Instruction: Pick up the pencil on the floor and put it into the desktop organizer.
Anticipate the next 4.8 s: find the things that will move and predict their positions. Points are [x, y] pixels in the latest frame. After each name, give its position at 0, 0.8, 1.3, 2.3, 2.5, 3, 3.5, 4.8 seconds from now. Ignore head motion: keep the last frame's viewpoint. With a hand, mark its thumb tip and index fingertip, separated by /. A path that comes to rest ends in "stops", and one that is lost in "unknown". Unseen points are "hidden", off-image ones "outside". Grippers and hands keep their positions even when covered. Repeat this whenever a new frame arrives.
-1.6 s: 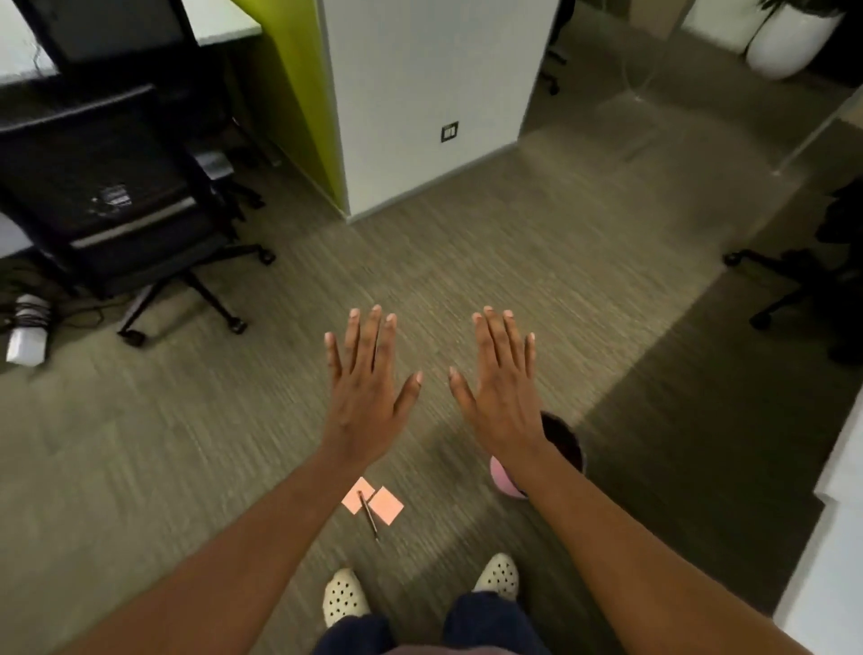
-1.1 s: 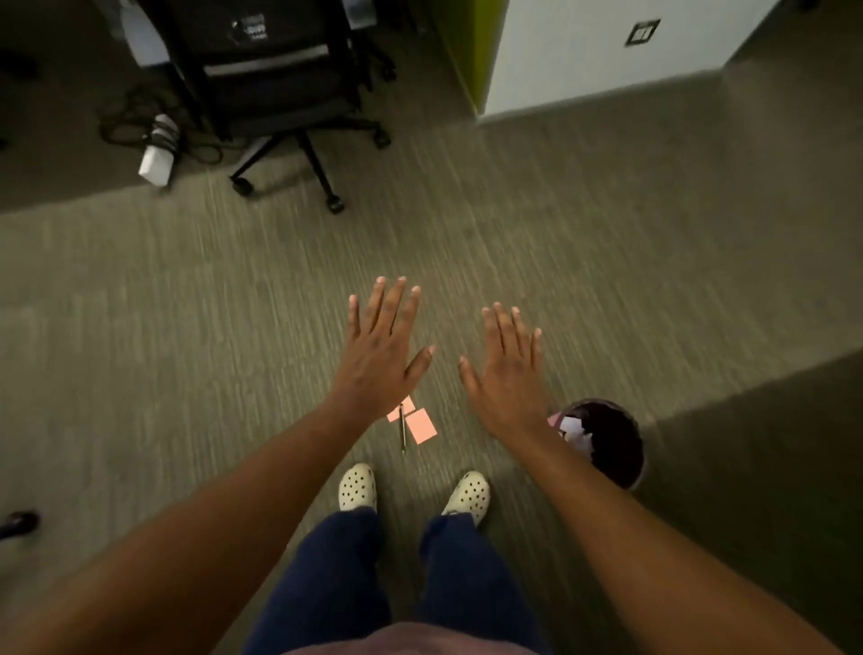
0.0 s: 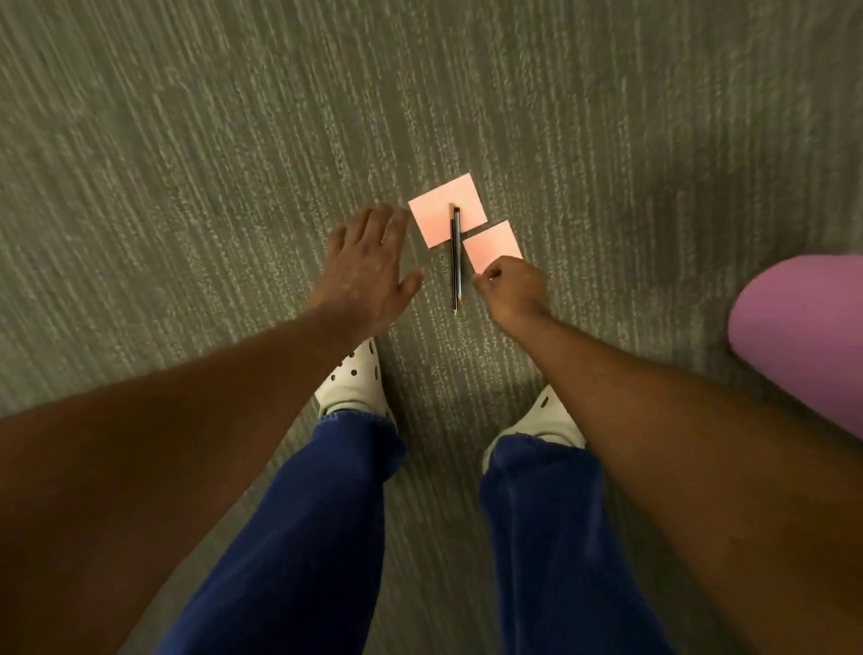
black pencil with gold end: [453, 258] [492, 247] outside hidden hidden hidden hidden hidden
silver striped pencil: [458, 259] [498, 246] outside hidden hidden hidden hidden hidden
left hand: [419, 269]/[397, 211] [492, 253]/[493, 268] outside unknown
right hand: [474, 276]/[483, 284] [486, 277]/[480, 283] outside unknown

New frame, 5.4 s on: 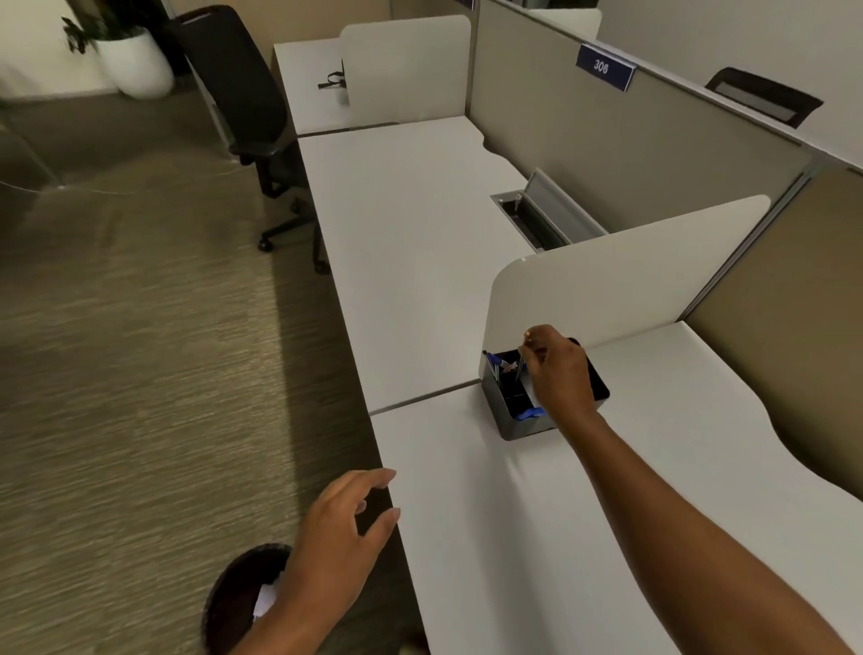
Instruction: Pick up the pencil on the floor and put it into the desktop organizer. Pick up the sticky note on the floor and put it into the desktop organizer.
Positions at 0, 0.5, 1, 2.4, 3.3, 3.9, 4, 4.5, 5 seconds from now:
black pencil with gold end: [522, 362] [501, 377] hidden hidden hidden hidden hidden hidden hidden
left hand: [400, 509]/[395, 467] [398, 506]/[395, 468] [209, 483]/[188, 436] outside outside outside outside outside outside
right hand: [526, 347]/[526, 339] [505, 391]/[506, 371] [241, 449]/[235, 400] outside outside outside outside outside outside

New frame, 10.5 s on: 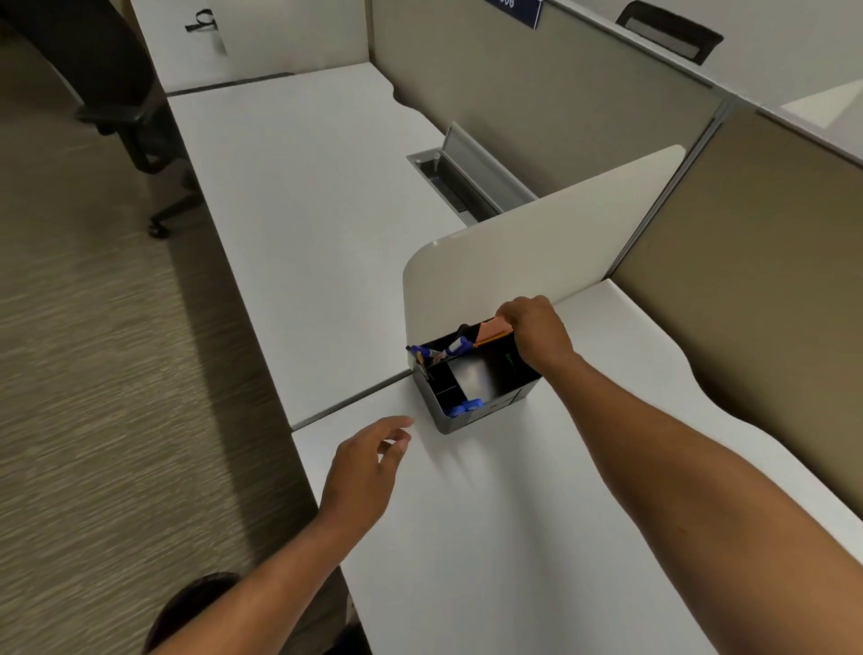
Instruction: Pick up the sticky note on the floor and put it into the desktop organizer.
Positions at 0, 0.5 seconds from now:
right hand: [532, 327]/[504, 317] [527, 351]/[509, 308]

